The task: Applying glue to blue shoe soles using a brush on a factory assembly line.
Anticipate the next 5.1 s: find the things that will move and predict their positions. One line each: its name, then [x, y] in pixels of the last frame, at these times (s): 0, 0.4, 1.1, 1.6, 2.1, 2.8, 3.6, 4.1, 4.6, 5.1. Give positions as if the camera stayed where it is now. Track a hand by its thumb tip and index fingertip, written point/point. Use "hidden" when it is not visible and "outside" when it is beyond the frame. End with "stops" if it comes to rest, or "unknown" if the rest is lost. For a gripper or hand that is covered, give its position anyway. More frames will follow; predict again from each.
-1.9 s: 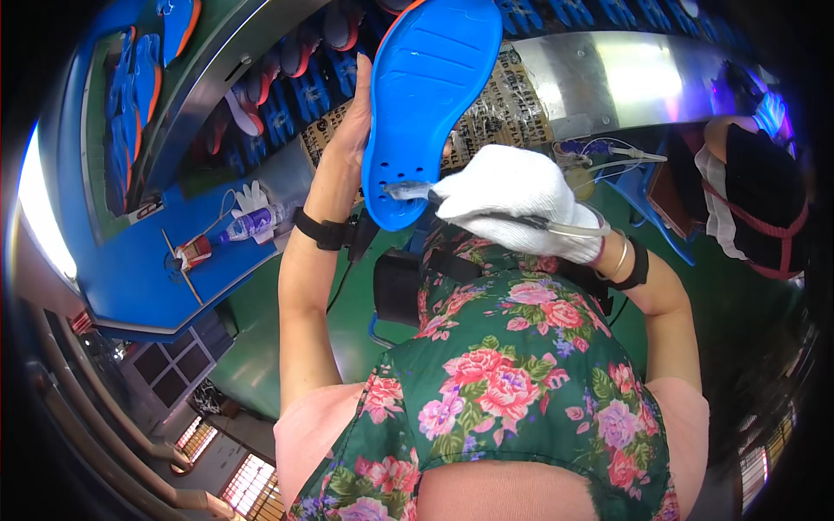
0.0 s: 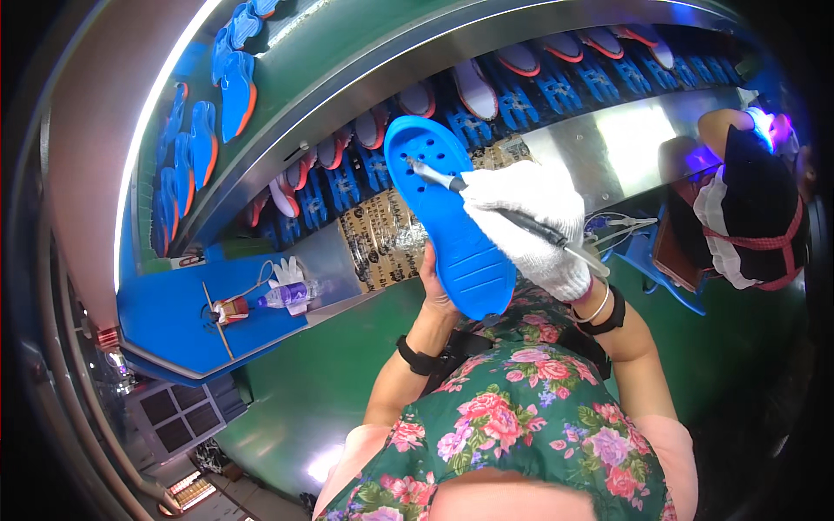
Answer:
glue brush with feed tube: [489, 199] [473, 205] [470, 229] [475, 294] [483, 271] [481, 309] [472, 286] [466, 211] [506, 209] [493, 214]
blue shoe sole with orange edge: [453, 219] [424, 200] [404, 181] [404, 188] [418, 183] [454, 193] [420, 178] [425, 204] [257, 90] [255, 73]
left hand: [416, 238]/[460, 210] [395, 216]/[439, 182] [365, 203]/[435, 160] [354, 204]/[439, 166] [366, 196]/[451, 175] [402, 190]/[456, 186] [371, 189]/[444, 175] [392, 215]/[442, 200] [215, 137]/[278, 76] [275, 92]/[206, 96]
right hand: [488, 223]/[472, 190] [473, 223]/[465, 206] [466, 246]/[456, 228] [465, 306]/[455, 301] [477, 284]/[471, 273] [487, 326]/[476, 320] [470, 300]/[461, 289] [464, 222]/[451, 214] [505, 215]/[497, 200] [487, 221]/[483, 212]

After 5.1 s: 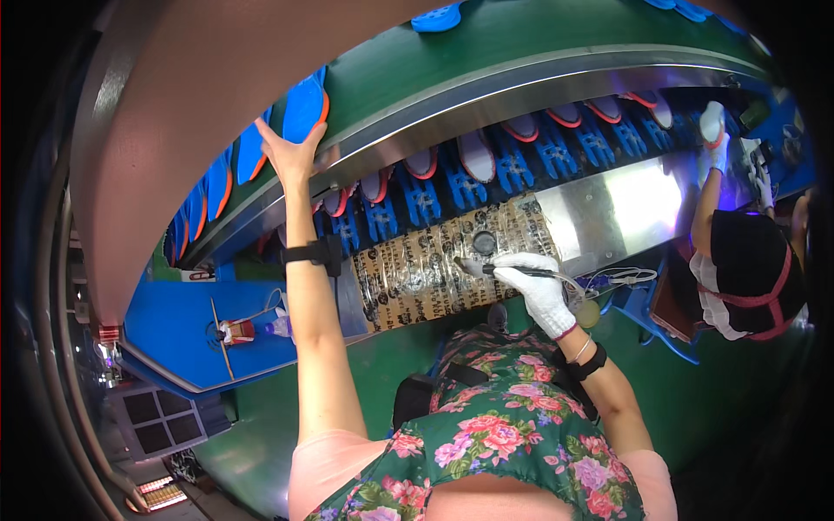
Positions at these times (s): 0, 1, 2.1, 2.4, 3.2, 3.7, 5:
glue brush with feed tube: [506, 270] [559, 278] [580, 257] [571, 238] [545, 268] [535, 320] [527, 336]
blue shoe sole with orange edge: [437, 18] [450, 22] [528, 255] [538, 277] [519, 264] [509, 259] [511, 219]
left hand: [318, 127]/[252, 116] [411, 62]/[396, 60] [440, 230]/[505, 204] [467, 255]/[505, 226] [434, 243]/[492, 220] [410, 250]/[504, 235] [415, 190]/[503, 191]
right hand: [499, 275]/[497, 266] [551, 281]/[548, 272] [570, 268]/[574, 248] [557, 262]/[553, 236] [541, 292]/[538, 278] [534, 336]/[531, 324] [524, 345]/[518, 334]

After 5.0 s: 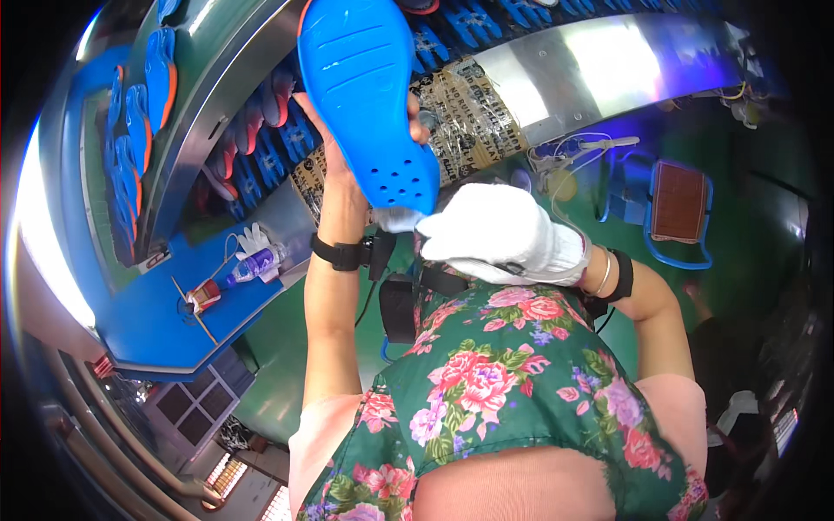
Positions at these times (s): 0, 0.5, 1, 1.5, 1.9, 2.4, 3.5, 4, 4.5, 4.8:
glue brush with feed tube: [450, 238] [457, 214] [485, 111] [492, 158] [455, 112] [432, 140] [460, 151] [459, 223] [474, 189] [465, 238]
blue shoe sole with orange edge: [369, 104] [411, 112] [430, 125] [421, 122] [412, 120] [407, 138] [358, 108] [365, 101] [398, 89] [413, 88]
left hand: [281, 109]/[392, 70] [328, 76]/[433, 82] [386, 111]/[440, 101] [349, 152]/[422, 124] [372, 142]/[431, 102] [385, 159]/[435, 120] [319, 136]/[396, 76] [311, 128]/[404, 74] [333, 109]/[436, 89] [343, 96]/[423, 84]
right hand: [452, 249]/[433, 240] [453, 237]/[440, 233] [477, 125]/[467, 107] [479, 171]/[470, 155] [466, 141]/[444, 113] [437, 160]/[409, 136] [453, 182]/[440, 166] [458, 233]/[440, 226] [470, 208]/[463, 200] [472, 252]/[453, 248]

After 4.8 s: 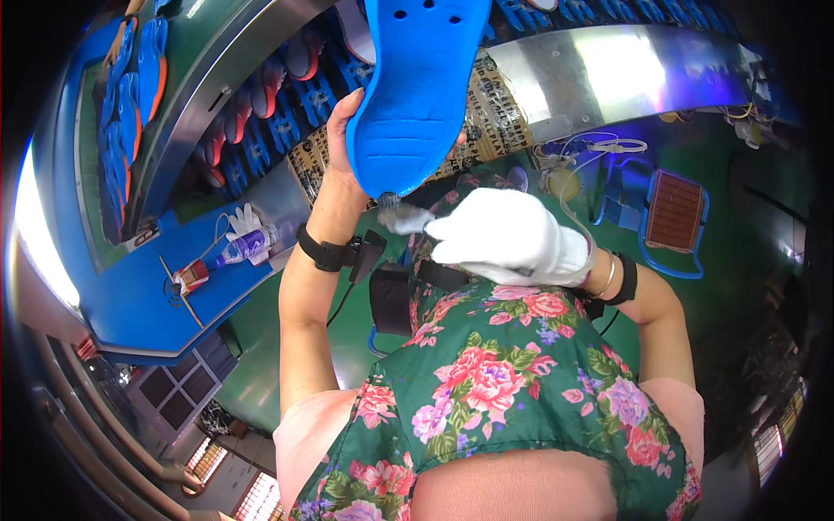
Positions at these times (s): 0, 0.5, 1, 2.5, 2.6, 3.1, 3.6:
glue brush with feed tube: [456, 238] [453, 196] [433, 81] [552, 141] [553, 138] [539, 129] [571, 101]
blue shoe sole with orange edge: [417, 81] [399, 77] [385, 111] [157, 37] stops
blue shoe sole with orange edge: hidden hidden hidden hidden hidden outside [371, 66]
left hand: [344, 83]/[427, 77] [334, 86]/[409, 74] [335, 130]/[415, 112] unknown
right hand: [462, 252]/[444, 247] [452, 223]/[443, 211] [438, 111]/[421, 95] [546, 144]/[542, 134] [549, 142]/[546, 132] [532, 133]/[524, 120] [576, 112]/[572, 87]

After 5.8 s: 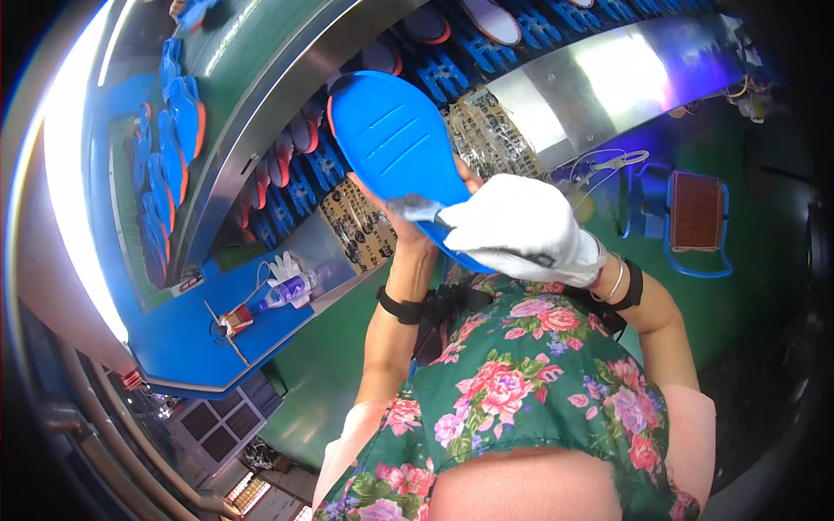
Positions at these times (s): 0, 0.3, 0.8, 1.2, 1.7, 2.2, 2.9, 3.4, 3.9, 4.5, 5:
glue brush with feed tube: [469, 231] [468, 243] [490, 232] [485, 257] [497, 246] [524, 177] [499, 165] [479, 154] [460, 144] [450, 214] [460, 230]
blue shoe sole with orange edge: [410, 169] [388, 165] [387, 171] [416, 168] [424, 155] [471, 181] [445, 160] [447, 155] [418, 150] [381, 150] [380, 152]
left hand: [341, 181]/[434, 147] [328, 193]/[415, 146] [320, 186]/[395, 137] [336, 139]/[433, 115] [354, 124]/[451, 117] [449, 167]/[469, 148] [405, 183]/[461, 149] [427, 189]/[474, 158] [392, 170]/[437, 139] [345, 175]/[414, 121] [338, 178]/[420, 124]
right hand: [476, 238]/[461, 228] [472, 258]/[455, 251] [483, 243]/[474, 232] [487, 272]/[470, 267] [495, 254]/[485, 243] [522, 186]/[511, 174] [495, 177]/[479, 153] unknown

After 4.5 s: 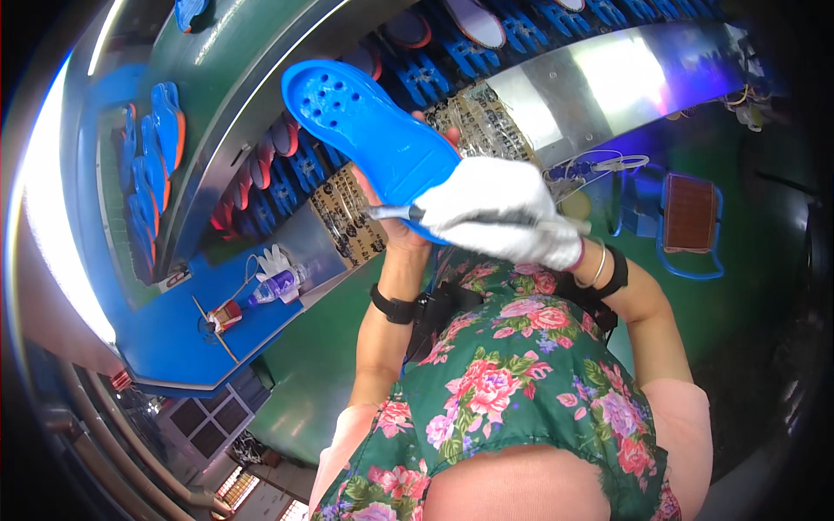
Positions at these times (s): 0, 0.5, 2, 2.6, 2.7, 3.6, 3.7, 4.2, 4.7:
glue brush with feed tube: [450, 215] [459, 231] [478, 270] [460, 234] [468, 264] [484, 179] [486, 180] [538, 167] [586, 175]
blue shoe sole with orange edge: [380, 146] [378, 147] [411, 143] [402, 156] [384, 163] [193, 94] [195, 94] [168, 79] [168, 79]
left hand: [340, 170]/[413, 116] [333, 172]/[420, 120] [343, 150]/[439, 125] [358, 174]/[425, 146] [336, 185]/[414, 149] [202, 112]/[170, 135] [215, 102]/[152, 134] outside unknown
right hand: [448, 224]/[435, 209] [460, 248]/[447, 239] [478, 272]/[470, 266] [462, 242]/[441, 242] [473, 265]/[460, 260] [483, 186]/[475, 173] [480, 187]/[473, 175] [530, 172]/[526, 161] [575, 176]/[571, 165]

